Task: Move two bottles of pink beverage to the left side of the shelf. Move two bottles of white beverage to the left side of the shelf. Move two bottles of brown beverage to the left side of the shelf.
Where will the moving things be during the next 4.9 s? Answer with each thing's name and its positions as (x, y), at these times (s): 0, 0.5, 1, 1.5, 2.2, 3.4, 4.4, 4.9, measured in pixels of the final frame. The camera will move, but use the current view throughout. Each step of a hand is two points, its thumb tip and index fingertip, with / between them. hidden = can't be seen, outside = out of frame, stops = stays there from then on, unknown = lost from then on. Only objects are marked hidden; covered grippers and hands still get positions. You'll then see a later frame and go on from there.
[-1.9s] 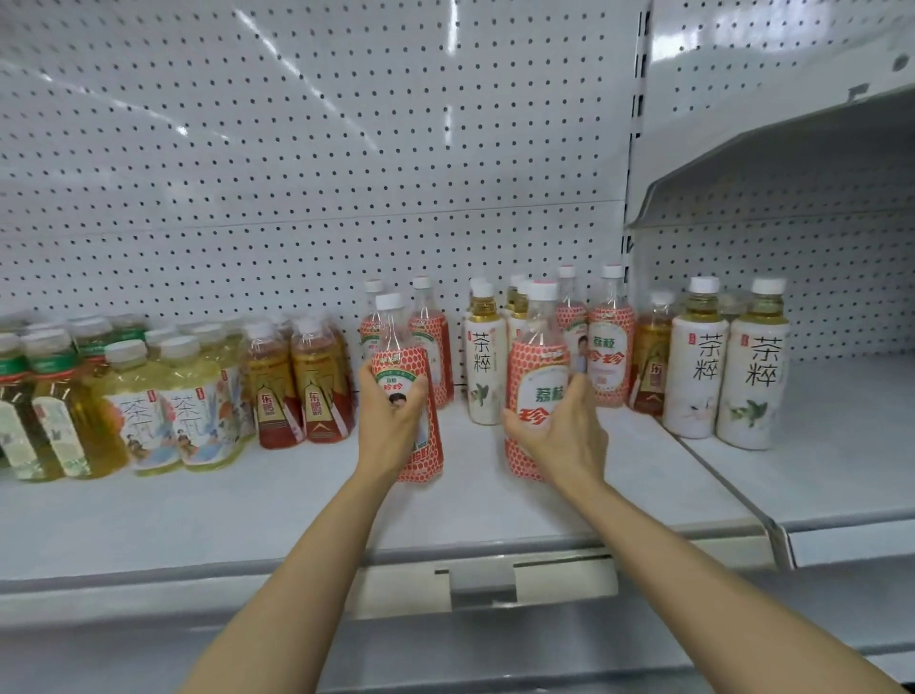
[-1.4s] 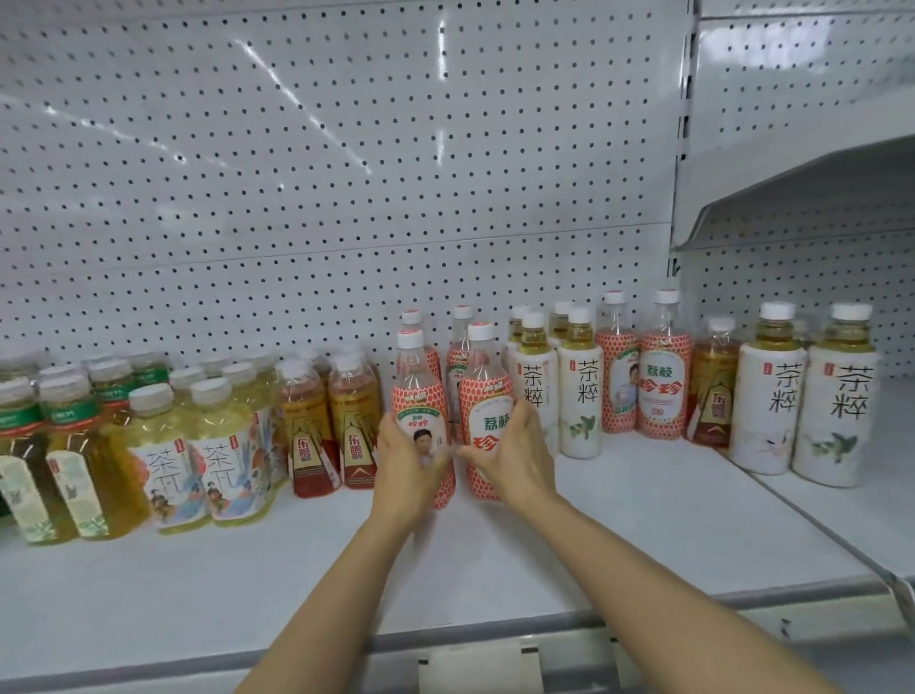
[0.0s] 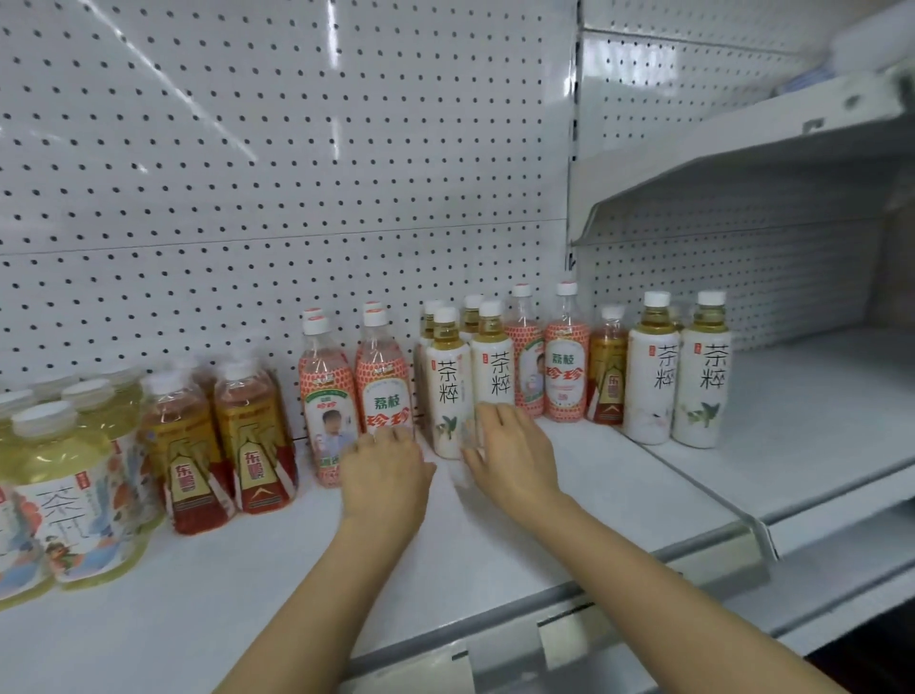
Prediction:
white-label tea bottle: (652, 371) (652, 371) (646, 371) (575, 385) (456, 411) (460, 403) stops
white-label tea bottle: (703, 372) (703, 372) (706, 370) (701, 370) (529, 399) (513, 392) stops
brown energy drink bottle: (608, 366) (608, 366) (608, 366) (608, 366) (608, 366) (608, 366) (625, 369) (614, 421)
brown energy drink bottle: (741, 337) (741, 337) (741, 337) (741, 337) (741, 337) (741, 337) (709, 362) (753, 398)
left hand: (428, 453)/(395, 431) (630, 406)/(594, 378) (670, 369)/(621, 354) (603, 372)/(549, 361) (488, 404)/(441, 394) (615, 373)/(582, 330) (646, 325)/(612, 322) (618, 336)/(588, 342)
right hand: (466, 438)/(477, 408) (674, 422)/(688, 388) (703, 403)/(739, 365) (677, 393)/(723, 356) (512, 429)/(547, 384) (635, 393)/(660, 359) (649, 368)/(668, 346) (691, 384)/(688, 362)

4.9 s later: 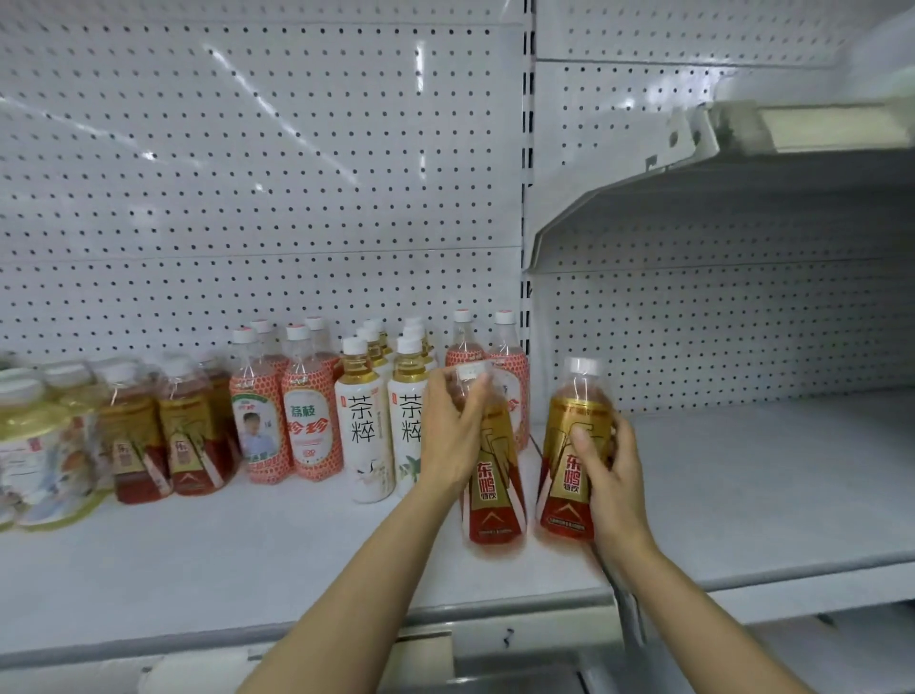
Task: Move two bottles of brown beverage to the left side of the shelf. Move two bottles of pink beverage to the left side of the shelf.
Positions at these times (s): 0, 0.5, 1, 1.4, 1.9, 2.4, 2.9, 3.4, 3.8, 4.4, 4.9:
brown energy drink bottle: (488, 458) (253, 508) (103, 492) (85, 466) (106, 453) stops
brown energy drink bottle: (575, 452) (368, 494) (167, 483) (120, 468) (156, 450) stops
pink lychee drink bottle with portrait label: (463, 351) (463, 351) (463, 351) (463, 351) (463, 351) (463, 351) (463, 351) (463, 351) (463, 351) (460, 376) (467, 382)
pink lychee drink bottle with lettered label: (508, 379) (508, 379) (508, 379) (508, 379) (508, 379) (508, 379) (508, 379) (508, 379) (508, 379) (507, 386) (551, 392)
left hand: (490, 370)/(476, 374) (254, 404)/(248, 408) (113, 406)/(98, 408) (92, 394)/(82, 391) (119, 461)/(83, 412) (109, 469)/(56, 408) (323, 501)/(293, 435) (431, 471)/(408, 406) (460, 340)/(437, 291) (465, 303)/(440, 292) (470, 326)/(464, 329)
right hand: (573, 429)/(588, 405) (379, 463)/(410, 434) (163, 470)/(214, 423) (113, 461)/(162, 415) (147, 477)/(187, 445) (190, 488)/(230, 442) (373, 508)/(403, 460) (481, 482)/(502, 448) (501, 418)/(521, 391) (483, 387)/(515, 369) (532, 392)/(552, 369)

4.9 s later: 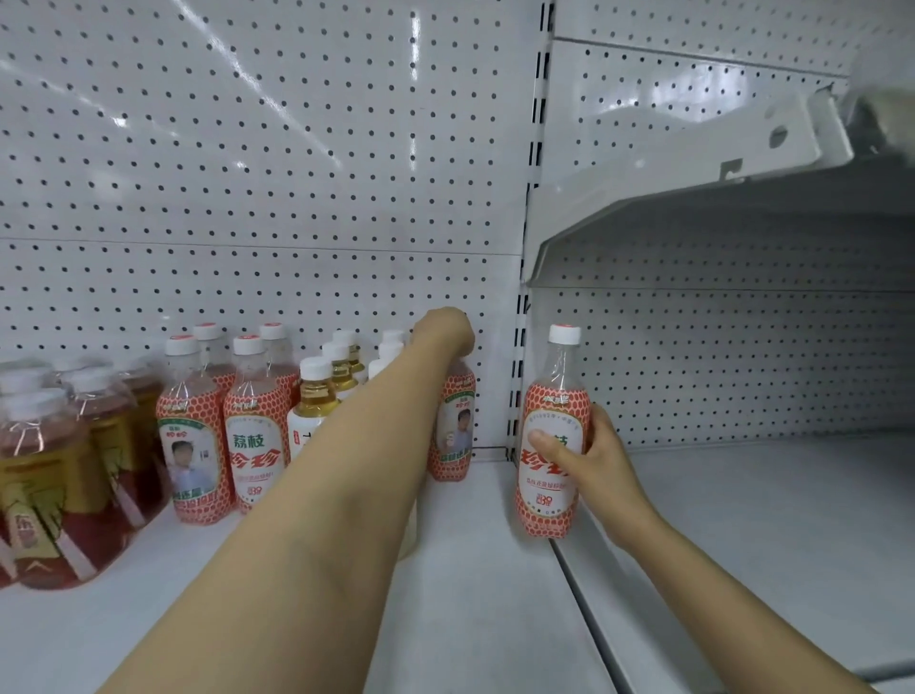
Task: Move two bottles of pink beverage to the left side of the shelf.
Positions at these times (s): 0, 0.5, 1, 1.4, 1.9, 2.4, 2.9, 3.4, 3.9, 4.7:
pink lychee drink bottle with portrait label: (452, 411) (488, 415) (332, 483) (74, 548) (71, 538) (162, 482) (189, 455) (186, 450) (152, 463) (152, 463)
pink lychee drink bottle with lettered label: (553, 435) (553, 478) (447, 572) (183, 590) (157, 542) (228, 488) (250, 462) (250, 456) (234, 462) (234, 462)
left hand: (458, 344)/(452, 348) (499, 314)/(476, 310) (298, 316)/(317, 297) (27, 381)/(69, 350) (65, 438)/(49, 389) (175, 560)/(123, 510) (195, 520)/(154, 491) (198, 528)/(143, 479) (255, 546)/(228, 450) outside
right hand: (531, 436)/(554, 406) (542, 469)/(565, 445) (437, 546)/(464, 520) (122, 592)/(237, 513) (79, 582)/(212, 486) (181, 563)/(248, 499) (217, 522)/(268, 484) (221, 522)/(269, 484) (316, 541)/(340, 439) (64, 546)/(34, 449)

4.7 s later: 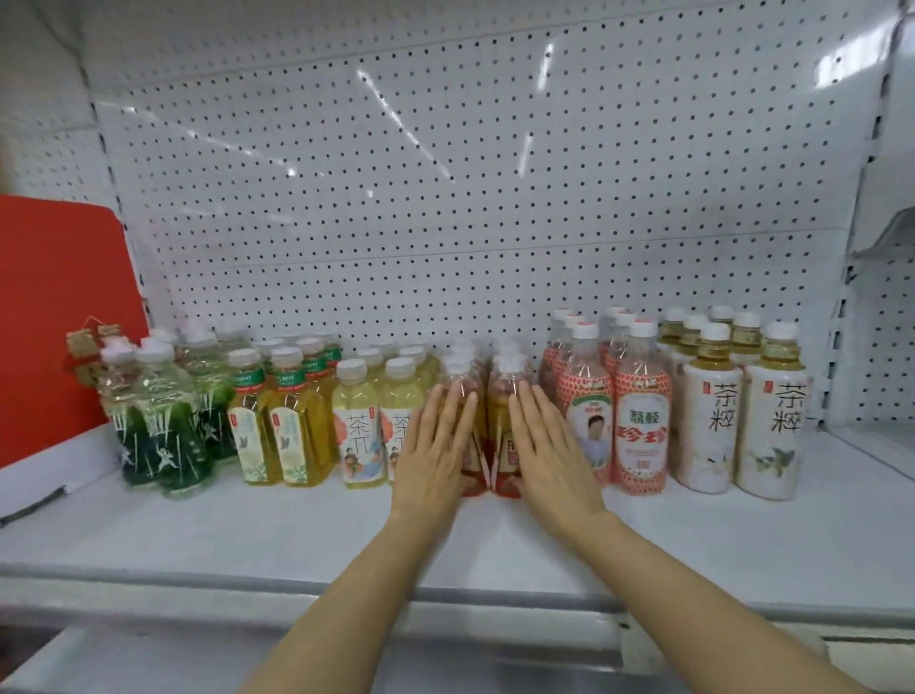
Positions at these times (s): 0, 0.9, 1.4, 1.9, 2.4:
left hand: (482, 484)/(462, 395) (378, 470)/(330, 391) (362, 476)/(337, 399) (260, 462)/(221, 390) (262, 459)/(230, 398)
right hand: (531, 465)/(521, 392) (418, 451)/(402, 399) (395, 450)/(382, 399) (306, 451)/(286, 400) (308, 454)/(288, 407)

